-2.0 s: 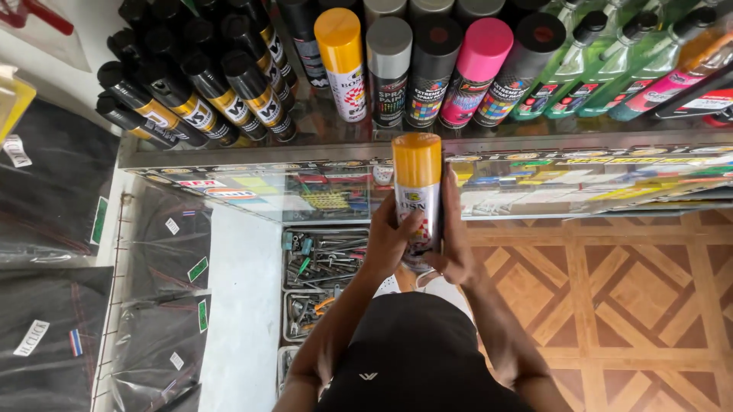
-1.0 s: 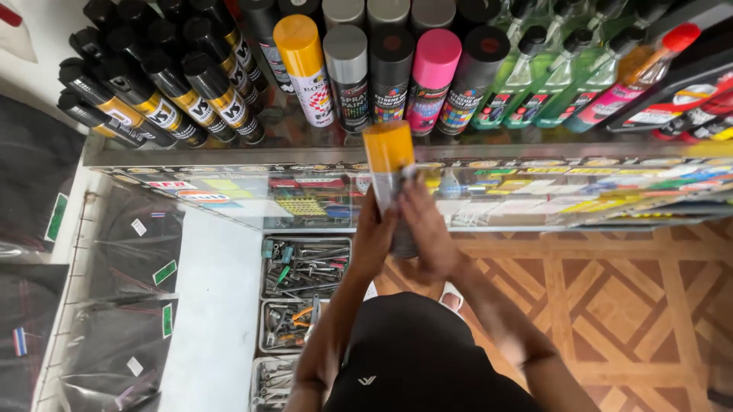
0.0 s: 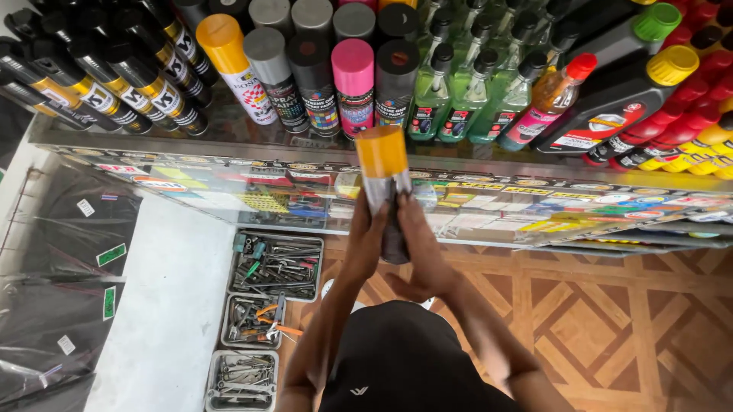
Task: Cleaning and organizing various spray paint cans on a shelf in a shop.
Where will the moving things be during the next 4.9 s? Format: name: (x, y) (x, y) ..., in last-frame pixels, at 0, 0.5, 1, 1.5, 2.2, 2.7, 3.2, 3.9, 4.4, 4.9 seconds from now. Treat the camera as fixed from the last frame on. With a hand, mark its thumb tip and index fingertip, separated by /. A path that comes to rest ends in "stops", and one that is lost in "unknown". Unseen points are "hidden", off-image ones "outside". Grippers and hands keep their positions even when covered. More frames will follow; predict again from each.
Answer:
white spray paint can with yellow cap: (386, 189) (401, 192) (391, 198) (398, 198) (415, 193) (403, 191) (412, 188) (394, 180) (409, 187) (401, 190)
dark cleaning rag: (395, 229) (411, 218) (415, 222) (416, 217) (445, 172) (429, 201) (445, 165) (419, 188) stops
left hand: (390, 206)/(371, 181) (403, 208)/(390, 179) (387, 209)/(387, 184) (389, 212)/(388, 184) (413, 220)/(403, 184) (404, 217)/(391, 182) (407, 219)/(391, 179) (407, 210)/(387, 171) (417, 214)/(405, 182) (407, 205)/(403, 190)
right hand: (384, 279)/(402, 206) (388, 282)/(407, 221) (387, 279)/(416, 214) (380, 281)/(412, 214) (403, 244)/(439, 178) (386, 255)/(426, 206) (385, 253)/(430, 179) (390, 255)/(415, 189) (397, 235)/(429, 157) (398, 248)/(419, 176)

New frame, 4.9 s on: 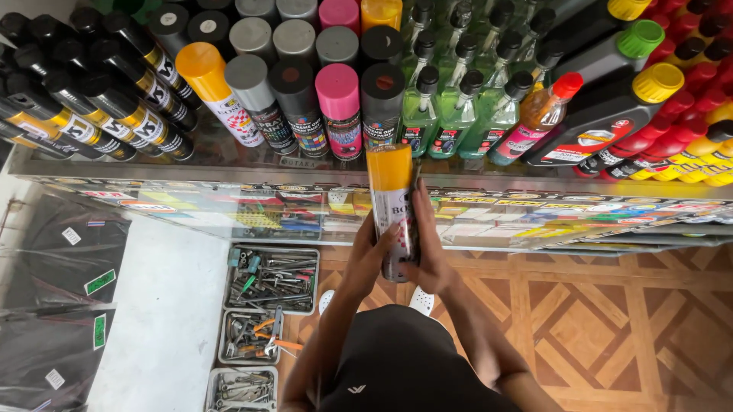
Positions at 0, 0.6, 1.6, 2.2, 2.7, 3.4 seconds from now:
white spray paint can with yellow cap: (393, 211) (356, 211) (398, 219) (403, 208) (390, 225) (370, 229)
dark cleaning rag: (413, 206) (397, 268) (429, 214) (394, 198) (403, 178) (371, 187)
left hand: (400, 225)/(396, 208) (404, 227)/(374, 209) (416, 253)/(397, 211) (405, 258)/(383, 210) (400, 261)/(380, 215) (381, 261)/(372, 211)
right hand: (390, 271)/(411, 197) (424, 278)/(390, 230) (418, 248)/(439, 194) (367, 260)/(386, 204) (391, 219)/(391, 179) (372, 234)/(373, 197)

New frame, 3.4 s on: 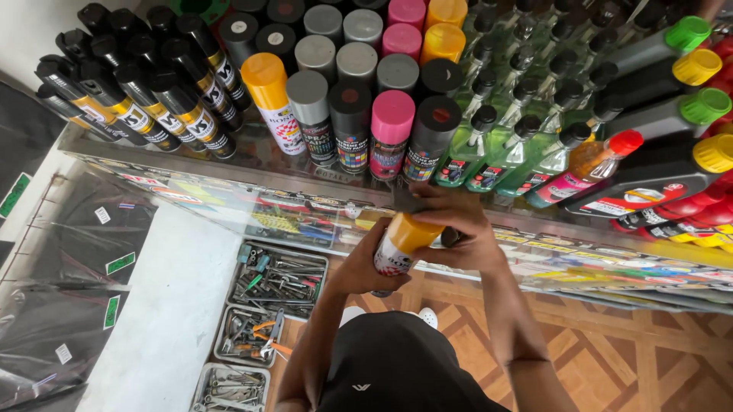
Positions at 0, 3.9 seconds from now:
white spray paint can with yellow cap: (402, 245) outside
left hand: (409, 280)/(407, 228) outside
right hand: (408, 252)/(415, 216) outside

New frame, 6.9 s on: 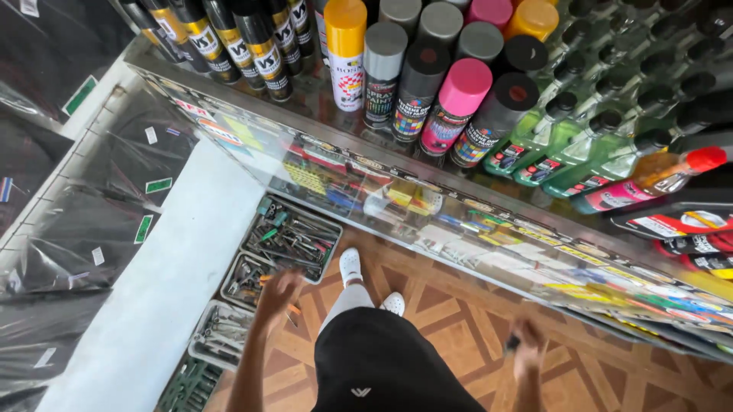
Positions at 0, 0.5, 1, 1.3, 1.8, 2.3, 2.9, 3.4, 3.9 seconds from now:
white spray paint can with yellow cap: (346, 55) (346, 55) (346, 51) (353, 58) (341, 61) (315, 88) (399, 172) (422, 183) (418, 176)
dark cleaning rag: (513, 341) (420, 194) (357, 263) (376, 233) (336, 231) (394, 192) (424, 167) (456, 140) (432, 179)
left hand: (298, 278)/(301, 270) (395, 156)/(396, 139) (352, 108)/(326, 73) (359, 100)/(331, 64) (355, 106)/(337, 70) (346, 128)/(332, 97) (394, 189)/(391, 162) (416, 191)/(405, 163) (406, 182)/(411, 165)
right hand: (519, 323)/(518, 329) (411, 191)/(411, 183) (358, 248)/(357, 245) (378, 218)/(375, 213) (344, 228)/(341, 209) (405, 208)/(407, 173) (392, 202)/(421, 152) (415, 215)/(447, 153) (401, 243)/(431, 170)

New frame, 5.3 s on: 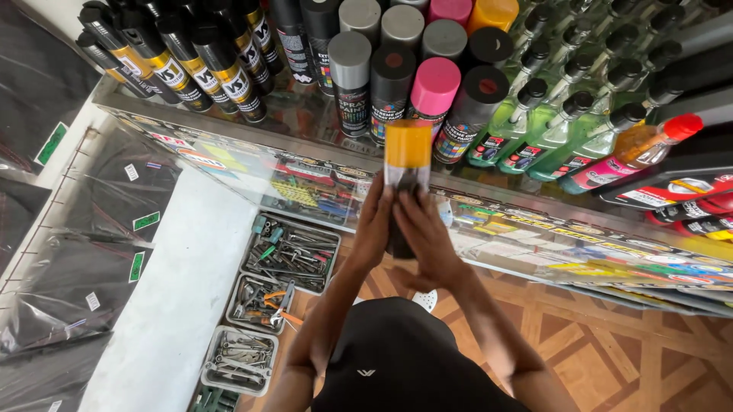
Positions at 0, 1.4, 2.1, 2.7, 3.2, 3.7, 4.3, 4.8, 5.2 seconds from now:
white spray paint can with yellow cap: (407, 183) (393, 183) (395, 189) (376, 177) (386, 181) (411, 187) (410, 185) (409, 198) (368, 177)
dark cleaning rag: (403, 217) (404, 205) (413, 227) (419, 244) (423, 245) (460, 193) (435, 165) (409, 142) (404, 225)
left hand: (394, 195)/(391, 170) (392, 187)/(383, 172) (398, 191)/(393, 172) (407, 188)/(380, 177) (427, 200)/(393, 174) (433, 219)/(411, 182) (428, 223)/(403, 188) (422, 233)/(401, 193) (400, 203)/(366, 167)
right hand: (390, 275)/(398, 205) (388, 256)/(399, 187) (403, 255)/(417, 185) (435, 258)/(424, 214) (438, 256)/(423, 216) (458, 222)/(475, 191) (391, 234)/(416, 176) (406, 206)/(418, 162) (394, 232)/(395, 205)

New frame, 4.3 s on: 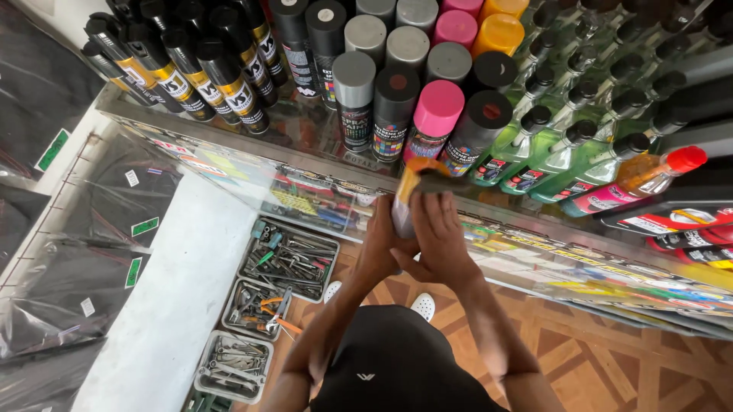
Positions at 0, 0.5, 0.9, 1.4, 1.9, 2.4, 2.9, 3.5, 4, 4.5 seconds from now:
white spray paint can with yellow cap: (410, 201) (408, 215) (367, 193) (312, 173) (301, 97) (285, 83) (306, 87) (311, 91) (324, 85) (324, 82)
dark cleaning rag: (435, 183) (408, 160) (403, 241) (385, 245) (371, 97) hidden hidden (311, 46) (346, 15) (363, 45)
black spray paint can with white sticker on cap: (328, 53) (328, 53) (328, 53) (328, 53) (328, 53) (328, 53) (328, 53) (328, 53) (328, 53) (323, 8)
left hand: (427, 240)/(403, 204) (420, 250)/(400, 209) (398, 220)/(366, 182) (350, 192)/(309, 163) (329, 118)/(294, 85) (318, 115)/(273, 83) (318, 137)/(297, 95) (329, 130)/(304, 97) (328, 125)/(302, 95) (327, 122)/(302, 92)
right hand: (389, 251)/(415, 194) (404, 224)/(417, 180) (392, 248)/(395, 219) (395, 239)/(394, 232) (360, 97)/(354, 69) (274, 82)/(291, 45) (327, 66)/(287, 39) (337, 60)/(292, 53) (324, 11)/outside (314, 23)/(347, 1)

